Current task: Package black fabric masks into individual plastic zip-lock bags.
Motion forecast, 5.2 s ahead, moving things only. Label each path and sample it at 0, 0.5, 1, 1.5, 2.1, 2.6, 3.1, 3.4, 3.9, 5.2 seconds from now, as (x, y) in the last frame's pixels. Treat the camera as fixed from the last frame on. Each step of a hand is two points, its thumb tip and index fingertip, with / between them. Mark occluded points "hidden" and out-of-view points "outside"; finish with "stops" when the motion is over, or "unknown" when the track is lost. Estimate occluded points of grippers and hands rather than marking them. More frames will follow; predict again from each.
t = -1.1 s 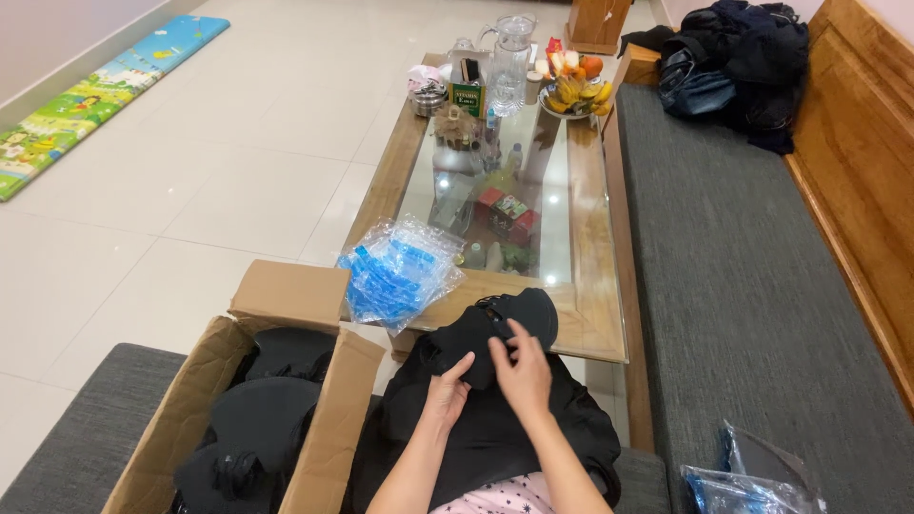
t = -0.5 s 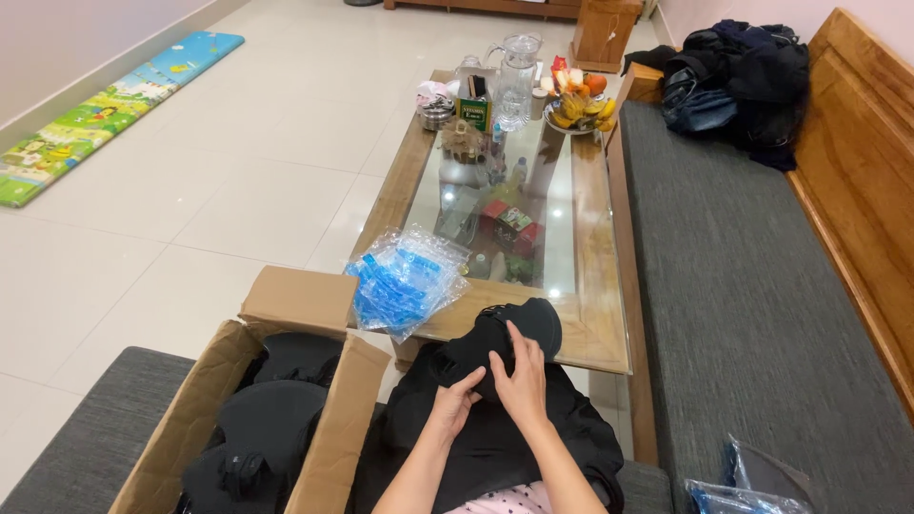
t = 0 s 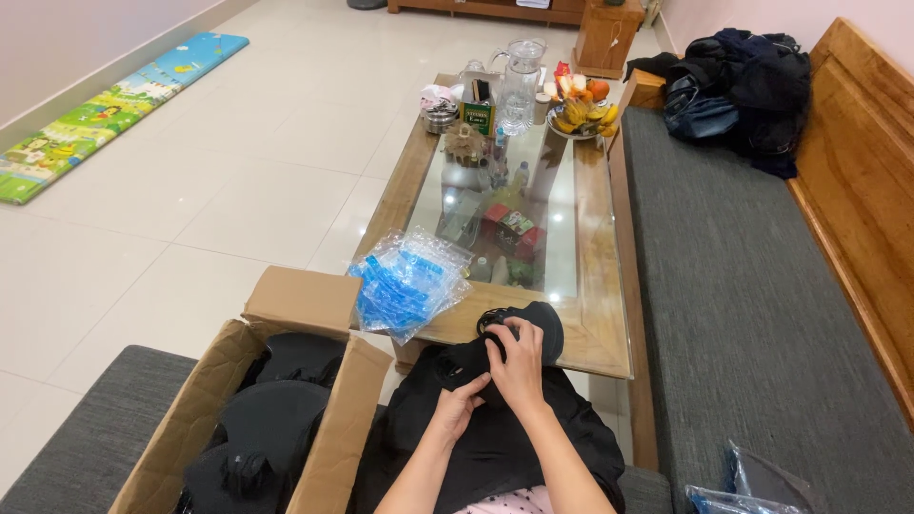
right hand: (490, 340)/(487, 330) (491, 363)/(492, 349) (504, 351)/(506, 345) (551, 341)/(556, 340) (545, 344)/(560, 331) (542, 342)/(544, 336) (498, 362)/(512, 333) (497, 351)/(513, 319) (495, 342)/(495, 321) (539, 343)/(539, 340)

